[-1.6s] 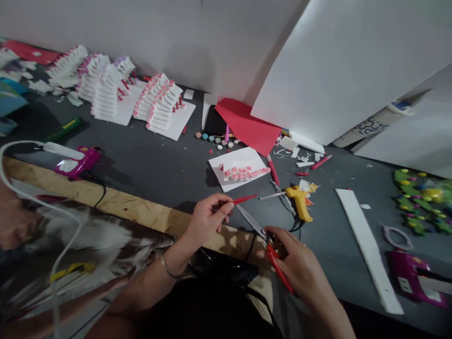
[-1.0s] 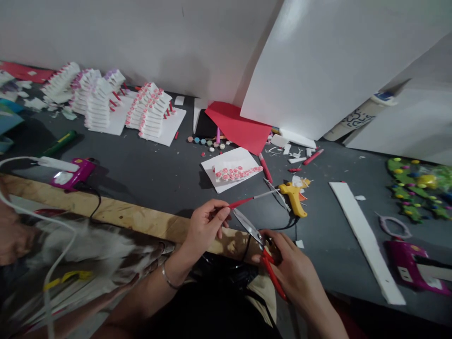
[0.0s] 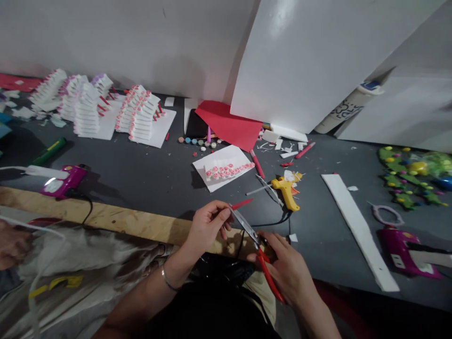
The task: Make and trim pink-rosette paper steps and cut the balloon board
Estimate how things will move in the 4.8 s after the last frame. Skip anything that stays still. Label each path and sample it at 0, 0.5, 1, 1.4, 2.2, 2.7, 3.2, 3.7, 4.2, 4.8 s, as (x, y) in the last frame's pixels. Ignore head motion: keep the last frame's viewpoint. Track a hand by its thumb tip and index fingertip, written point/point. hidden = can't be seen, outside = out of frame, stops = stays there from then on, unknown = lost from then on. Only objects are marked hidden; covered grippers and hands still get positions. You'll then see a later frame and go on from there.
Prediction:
scissors with red and yellow handles: (259, 247) (268, 245) (317, 198) (323, 199) stops
rolled red paper stick: (236, 206) (243, 207) (233, 204) (231, 203) (223, 184) (222, 182) (222, 181) (222, 181) (222, 181) (224, 185)
left hand: (233, 210)/(231, 214) (249, 208)/(243, 212) (234, 201)/(235, 208) (231, 203)/(233, 205) (214, 200)/(216, 191) (216, 201)/(218, 190) (216, 201)/(218, 190) (215, 201)/(218, 190) (215, 201)/(217, 191) (213, 195)/(215, 191)
right hand: (254, 249)/(253, 236) (265, 246)/(264, 235) (314, 206)/(324, 195) (253, 209)/(249, 204) (223, 187)/(221, 187) (223, 185)/(220, 186) (222, 185)/(220, 186) (222, 185)/(220, 187) (222, 185)/(220, 186) (222, 189)/(221, 192)

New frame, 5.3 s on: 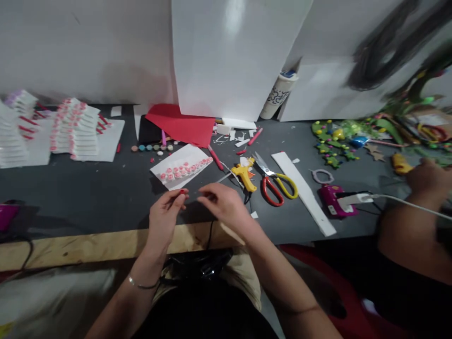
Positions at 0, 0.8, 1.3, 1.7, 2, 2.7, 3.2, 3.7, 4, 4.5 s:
scissors with red and yellow handles: (270, 176) (272, 210) (218, 221) (219, 223) (220, 223) (266, 193) (273, 174) (281, 179) stops
rolled red paper stick: (184, 192) (182, 207) (180, 214) (178, 216) (176, 215) (187, 209) (186, 202) (181, 195) (184, 186) (185, 183)
left hand: (184, 195)/(184, 192) (183, 211)/(184, 210) (180, 222)/(182, 217) (179, 222)/(182, 218) (181, 219)/(184, 219) (190, 211)/(191, 210) (185, 204)/(188, 204) (180, 198)/(183, 195) (178, 202)/(181, 194) (180, 205)/(182, 193)
right hand: (205, 195)/(204, 192) (248, 227)/(251, 205) (207, 233)/(210, 212) (206, 231)/(210, 213) (207, 231)/(212, 214) (251, 198)/(258, 184) (255, 183)/(256, 177) (186, 199)/(183, 198) (186, 190)/(183, 190) (186, 187)/(184, 188)

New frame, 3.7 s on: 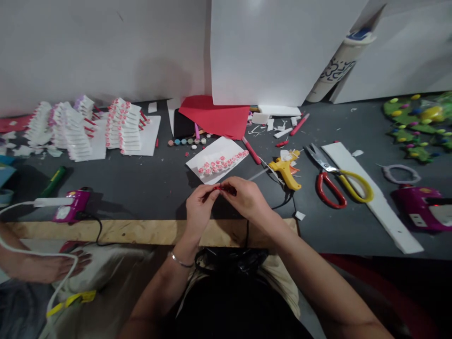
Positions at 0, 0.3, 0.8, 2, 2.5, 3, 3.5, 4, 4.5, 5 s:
rolled red paper stick: (218, 187) (219, 178) (220, 175) (218, 175) (216, 175) (213, 176) (212, 175) (211, 176) (206, 175) (206, 175)
left hand: (218, 191)/(220, 188) (214, 194)/(216, 186) (215, 197)/(217, 185) (220, 194)/(219, 179) (212, 186)/(212, 180) (216, 179)/(213, 178) (215, 177)/(212, 178) (215, 177)/(213, 178) (212, 185)/(211, 180) (197, 181)/(198, 177)
right hand: (223, 191)/(220, 191) (221, 182)/(218, 182) (221, 179)/(218, 180) (222, 179)/(217, 179) (221, 180)/(217, 178) (222, 179)/(216, 181) (222, 179)/(217, 181) (225, 179)/(218, 180) (245, 166)/(239, 166) (274, 154)/(269, 155)

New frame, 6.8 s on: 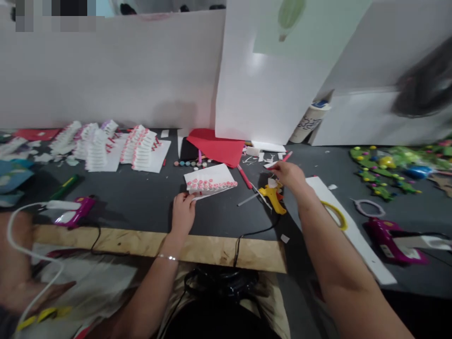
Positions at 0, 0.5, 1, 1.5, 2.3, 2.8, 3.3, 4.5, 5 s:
short red paper roll: (165, 163) (165, 163) (166, 163) (166, 163) (211, 212) (216, 205) (214, 197) stops
small red paper scrap: (272, 169) (265, 179) (267, 174) stops
left hand: (192, 201)/(196, 197) (183, 200)/(186, 197) (166, 163)/(166, 164) (165, 166)/(167, 165) (210, 212)/(207, 210) (202, 210)/(203, 207) (203, 212)/(203, 200) (205, 213)/(204, 200) (207, 213)/(208, 201)
right hand: (272, 172)/(271, 172) (265, 181)/(263, 182) (272, 178)/(272, 168) (274, 178)/(271, 167) (233, 205)/(231, 205) (215, 209)/(213, 210) (216, 201)/(212, 202) (212, 197)/(212, 198) (214, 196)/(214, 196)

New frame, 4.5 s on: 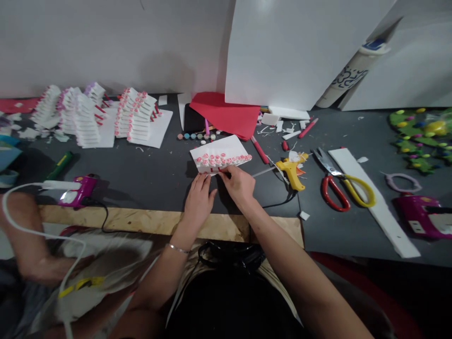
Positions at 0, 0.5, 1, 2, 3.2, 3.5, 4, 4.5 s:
rolled red paper stick: (211, 170) (211, 170) (211, 170) (220, 169) (215, 171) (214, 171) (211, 183) (257, 193)
short red paper roll: (221, 169) (224, 169) (225, 168) (225, 169) (228, 180) stops
yellow hot glue gun: (290, 172) (290, 172) (290, 172) (290, 172) (290, 172) (290, 172) (290, 163) (302, 164)
left hand: (214, 190)/(212, 176) (217, 190)/(217, 177) (209, 181)/(209, 175) (215, 170)/(213, 170) (212, 173)/(212, 171) (211, 174)/(211, 174) (205, 188)/(205, 188) (252, 197)/(247, 194)
right hand: (221, 173)/(221, 174) (224, 172)/(223, 172) (225, 172)/(224, 172) (225, 171)/(225, 171) (236, 180)/(232, 167) (233, 179)/(231, 167) (278, 166)/(281, 164) (295, 169)/(302, 162)

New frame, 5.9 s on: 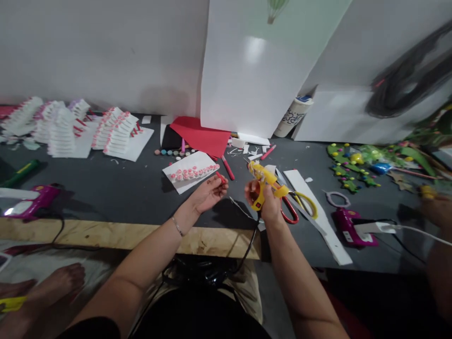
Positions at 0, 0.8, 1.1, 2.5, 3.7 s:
rolled red paper stick: (220, 177) (218, 176) (243, 198) (226, 178) (219, 175)
yellow hot glue gun: (266, 181) (257, 183) (259, 179) (259, 181) (252, 187)
left hand: (224, 179)/(221, 180) (222, 179)/(220, 181) (241, 211)/(246, 211) (229, 184)/(228, 182) (224, 179)/(221, 180)
right hand: (268, 185)/(254, 191) (272, 178)/(246, 187) (272, 172)/(250, 180) (273, 176)/(248, 181) (265, 188)/(247, 198)

